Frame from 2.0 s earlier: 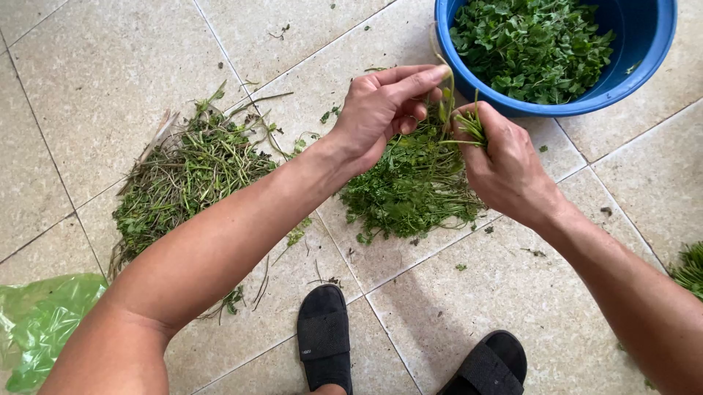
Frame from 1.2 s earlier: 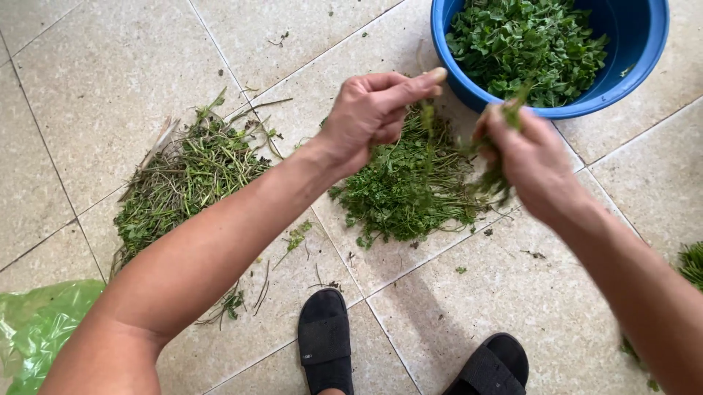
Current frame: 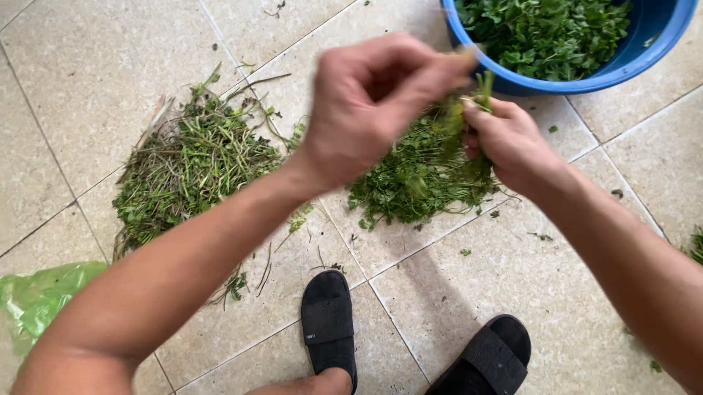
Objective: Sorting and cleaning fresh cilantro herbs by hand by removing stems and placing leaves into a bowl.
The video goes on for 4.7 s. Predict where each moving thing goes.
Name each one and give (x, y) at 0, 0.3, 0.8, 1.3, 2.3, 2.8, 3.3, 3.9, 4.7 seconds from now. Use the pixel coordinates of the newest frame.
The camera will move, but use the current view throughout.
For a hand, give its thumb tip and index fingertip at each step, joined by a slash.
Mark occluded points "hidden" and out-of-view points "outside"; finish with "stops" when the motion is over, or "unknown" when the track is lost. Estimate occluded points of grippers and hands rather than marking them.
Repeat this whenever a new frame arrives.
bunch of trimmed cilantro: (479, 126) (540, 140) (519, 180) (638, 87) (524, 106) (523, 100) (499, 111) (489, 124) (490, 117)
cilantro sprig with root: hidden hidden (461, 181) (488, 131) (473, 110) (461, 139) (468, 116) (445, 101) (455, 96)
left hand: (444, 69)/(438, 89) (202, 166)/(186, 178) (428, 188)/(420, 176) (399, 188)/(393, 183) (472, 71)/(473, 73) (462, 85)/(459, 97) (461, 80)/(460, 92) (452, 82)/(442, 102) (462, 82)/(449, 105)
right hand: (468, 106)/(455, 114) (539, 125)/(521, 142) (500, 183)/(514, 185) (589, 76)/(594, 81) (489, 92)/(476, 112) (487, 98)/(476, 107) (470, 103)/(465, 121) (472, 118)/(474, 103) (478, 111)/(476, 112)

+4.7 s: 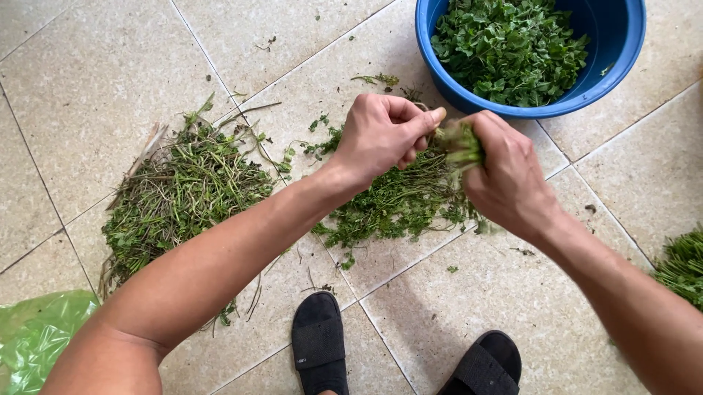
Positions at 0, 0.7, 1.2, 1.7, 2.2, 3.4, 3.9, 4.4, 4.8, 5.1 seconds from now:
bunch of trimmed cilantro: (466, 145) (474, 144) (429, 195) (475, 136) (601, 68) (488, 127) (481, 135) (483, 136) (478, 148) (470, 147)
cilantro sprig with root: (433, 127) (448, 129) hidden hidden hidden hidden hidden hidden hidden hidden
cilantro sprig with root: hidden hidden hidden (414, 166) (449, 114) (452, 168) (449, 173) (446, 157) (435, 152) (439, 158)
left hand: (438, 115)/(428, 136) (444, 112)/(446, 109) (246, 234)/(223, 243) (412, 211)/(406, 204) (358, 212)/(359, 206) (428, 102)/(448, 101) (430, 94)/(431, 100) (435, 104)/(435, 96) (428, 107)/(430, 106) (432, 113)/(436, 113)
right hand: (455, 140)/(453, 141) (458, 122)/(450, 146) (438, 198)/(429, 184) (442, 132)/(455, 132) (556, 41)/(556, 69) (452, 113)/(441, 124) (451, 125)/(448, 139) (452, 135)/(449, 147) (448, 145)/(448, 170) (445, 150)/(440, 166)

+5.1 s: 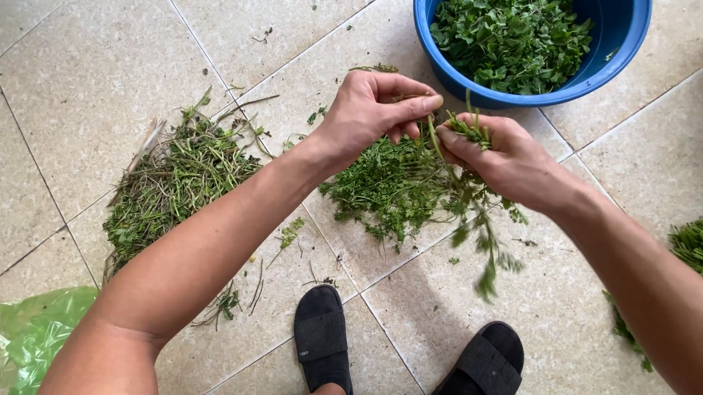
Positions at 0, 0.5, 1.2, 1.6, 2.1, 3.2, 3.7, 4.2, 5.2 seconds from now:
bunch of trimmed cilantro: (471, 136) (533, 115) (464, 112) (507, 122) (467, 122) (462, 129) (466, 127) (471, 143) (462, 177)
cilantro sprig with root: (439, 148) (419, 137) (424, 116) (407, 140) (430, 114) (408, 98) (400, 85) (326, 92) hidden
left hand: (432, 102)/(436, 102) (412, 87)/(410, 91) (430, 75)/(422, 81) (400, 47)/(392, 64) (415, 78)/(409, 92) (402, 70)/(404, 81) (391, 64)/(389, 70) (363, 108)/(366, 112) (422, 160)/(430, 146)
right hand: (446, 140)/(441, 157) (521, 73)/(509, 98) (432, 107)/(421, 118) (491, 83)/(478, 113) (439, 111)/(429, 132) (440, 127)/(429, 143) (446, 125)/(434, 141) (461, 121)/(451, 138) (435, 181)/(434, 182)

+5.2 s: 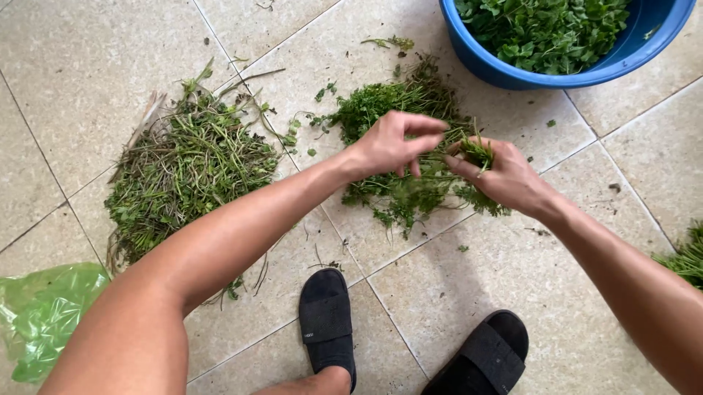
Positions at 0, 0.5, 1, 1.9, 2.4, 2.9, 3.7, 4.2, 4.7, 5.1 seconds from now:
bunch of trimmed cilantro: (478, 159) (489, 128) (502, 88) (498, 107) (490, 120) (484, 169) (649, 54) (601, 45) (507, 106) (505, 97)
cilantro sprig with root: (434, 176) (448, 156) (456, 136) (448, 98) (444, 102) hidden hidden hidden hidden hidden
cilantro sprig with root: hidden hidden hidden hidden hidden hidden (481, 93) (477, 103) (458, 67) (464, 65)
left hand: (437, 140)/(445, 125) (449, 111)/(448, 99) (442, 82)/(440, 75) (435, 55)/(427, 61) (428, 66)/(426, 62) (274, 187)/(252, 192) (385, 173)/(381, 175) (442, 111)/(447, 86) (460, 61)/(450, 76) (459, 42)/(465, 41)
right hand: (449, 163)/(448, 163) (451, 136)/(446, 141) (489, 98)/(483, 105) (480, 96)/(466, 115) (471, 109)/(465, 131) (467, 175)/(470, 178) (589, 42)/(591, 60) (541, 48)/(557, 67) (471, 96)/(462, 119) (477, 89)/(468, 104)

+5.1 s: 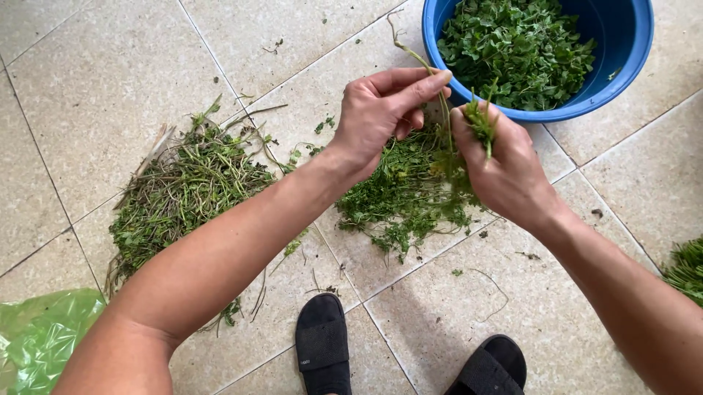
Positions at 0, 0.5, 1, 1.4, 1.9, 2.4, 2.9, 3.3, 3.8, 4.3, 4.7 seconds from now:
bunch of trimmed cilantro: (479, 126) (537, 80) (481, 131) (487, 118) (486, 174) (478, 170) (590, 127) (519, 143) (494, 165) (465, 145) (472, 147)
cilantro sprig with root: (442, 99) (434, 110) (427, 99) (440, 107) hidden hidden hidden hidden hidden hidden hidden
cilantro sprig with root: hidden hidden hidden hidden hidden (431, 181) (476, 121) (459, 149) (368, 131) (419, 122) (437, 126)
left hand: (436, 80)/(442, 79) (434, 86)/(432, 83) (424, 79)/(418, 78) (436, 101)/(431, 101) (191, 169)/(176, 158) (395, 177)/(397, 151) (344, 191)/(341, 192) (448, 152)/(450, 140) (376, 89)/(376, 93) (413, 85)/(412, 86) (424, 105)/(437, 95)
right hand: (454, 119)/(448, 133) (503, 70)/(510, 93) (456, 136)/(455, 142) (471, 111)/(463, 127) (466, 180)/(464, 185) (463, 177)/(487, 175) (547, 144)/(566, 135) (487, 163)/(516, 160) (472, 173)/(477, 161) (426, 146)/(418, 153) (442, 148)/(437, 165)

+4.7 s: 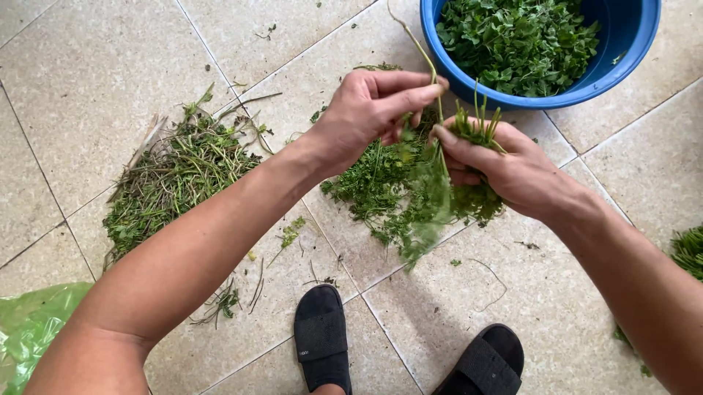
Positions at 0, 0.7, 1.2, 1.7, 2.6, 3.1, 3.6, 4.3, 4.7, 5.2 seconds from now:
bunch of trimmed cilantro: (476, 137) (481, 131) (546, 116) (473, 133) (479, 121) (455, 104) (406, 126) (459, 114) (464, 127) (473, 134)
cilantro sprig with root: (439, 115) (441, 115) (392, 89) (404, 87) (391, 83) (407, 91) hidden hidden hidden hidden
cilantro sprig with root: hidden hidden hidden hidden hidden hidden hidden (416, 108) (417, 106) (435, 122)
left hand: (425, 94)/(440, 82) (434, 87)/(439, 89) (395, 64)/(395, 78) (399, 65)/(404, 85) (383, 50)/(393, 64) (403, 81)/(409, 86) (202, 188)/(195, 185) (420, 97)/(425, 102) (416, 82)/(416, 81) (417, 101)/(420, 95)
right hand: (444, 138)/(440, 156) (450, 125)/(438, 137) (513, 102)/(506, 122) (435, 126)/(426, 135) (446, 130)/(439, 140) (437, 100)/(433, 118) (392, 137)/(403, 149) (421, 120)/(418, 128) (430, 130)/(430, 141) (461, 112)/(451, 127)

